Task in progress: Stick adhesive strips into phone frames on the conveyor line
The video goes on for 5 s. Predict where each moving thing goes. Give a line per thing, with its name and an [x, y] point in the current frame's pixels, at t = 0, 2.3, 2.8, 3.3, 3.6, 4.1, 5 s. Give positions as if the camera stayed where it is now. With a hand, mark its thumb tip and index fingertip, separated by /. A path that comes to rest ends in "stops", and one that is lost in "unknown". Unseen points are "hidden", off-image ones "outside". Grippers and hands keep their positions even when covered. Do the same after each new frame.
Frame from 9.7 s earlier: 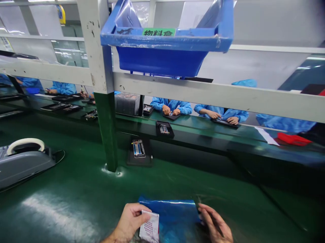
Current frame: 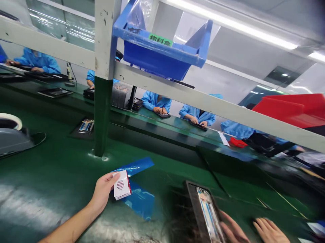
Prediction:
bunch of adhesive sheets (white dotted, red and blue film): [122, 183] [136, 218] [136, 219] [135, 220] [135, 218] [120, 189] [122, 190]
black tweezers: hidden hidden hidden [167, 231] [171, 228] [172, 195] [170, 196]
left hand: [121, 174]/[123, 175] [136, 218]/[138, 214] [135, 221]/[139, 215] [136, 220]/[139, 215] [134, 217]/[138, 212] [118, 180]/[118, 182] [119, 181]/[118, 184]

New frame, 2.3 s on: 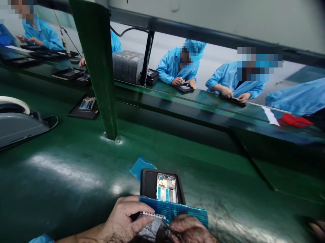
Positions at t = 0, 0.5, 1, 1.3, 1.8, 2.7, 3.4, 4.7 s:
bunch of adhesive sheets (white dotted, red and blue film): [155, 217] [155, 219] [154, 219] [153, 217] [135, 176] [136, 176] [137, 178] [151, 212]
black tweezers: hidden hidden [194, 233] [200, 229] [197, 185] [195, 187] [198, 187] [185, 218]
left hand: [154, 217]/[157, 214] [154, 220]/[158, 215] [154, 218]/[158, 215] [153, 214]/[157, 211] [131, 167]/[131, 168] [133, 168]/[132, 169] [134, 170]/[134, 170] [152, 214]/[155, 208]

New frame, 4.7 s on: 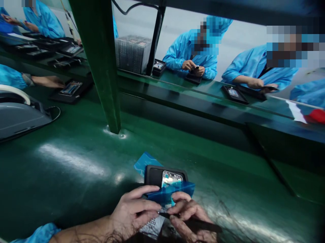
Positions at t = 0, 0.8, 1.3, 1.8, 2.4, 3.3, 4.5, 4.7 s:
bunch of adhesive sheets (white dotted, red and blue film): [155, 213] [155, 214] [154, 214] [154, 214] [154, 214] [155, 213] [150, 202] [152, 207]
black tweezers: [192, 222] [190, 220] [191, 220] [191, 220] [191, 220] [201, 223] [195, 225] [194, 225]
left hand: [156, 215]/[160, 210] [157, 215]/[157, 212] [155, 213]/[158, 213] [155, 215]/[159, 213] [155, 216]/[160, 213] [160, 215]/[161, 207] [152, 198]/[156, 194] [156, 206]/[156, 198]
right hand: [176, 220]/[183, 219] [172, 214]/[180, 219] [174, 214]/[181, 219] [177, 219]/[179, 218] [178, 219]/[179, 218] [185, 215]/[194, 221] unknown

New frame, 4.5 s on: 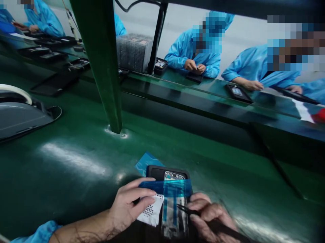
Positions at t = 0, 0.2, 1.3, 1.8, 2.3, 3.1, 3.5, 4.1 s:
bunch of adhesive sheets (white dotted, red and blue film): [152, 204] [155, 208] [133, 170] [133, 171] [137, 174] [138, 176] stops
black tweezers: [199, 228] [198, 228] [237, 215] [234, 213] hidden hidden hidden hidden
left hand: [154, 199]/[158, 195] [158, 208]/[158, 199] [130, 162]/[127, 158] [130, 162]/[126, 158] [131, 165]/[130, 159] [135, 168]/[133, 161] stops

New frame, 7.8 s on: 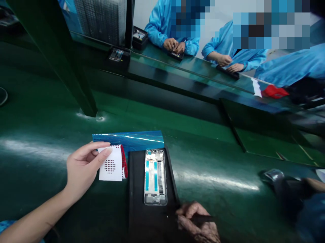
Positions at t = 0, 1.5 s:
black tweezers: [197, 218] [181, 158]
right hand: [181, 214]/[186, 220] [167, 151]/[173, 156]

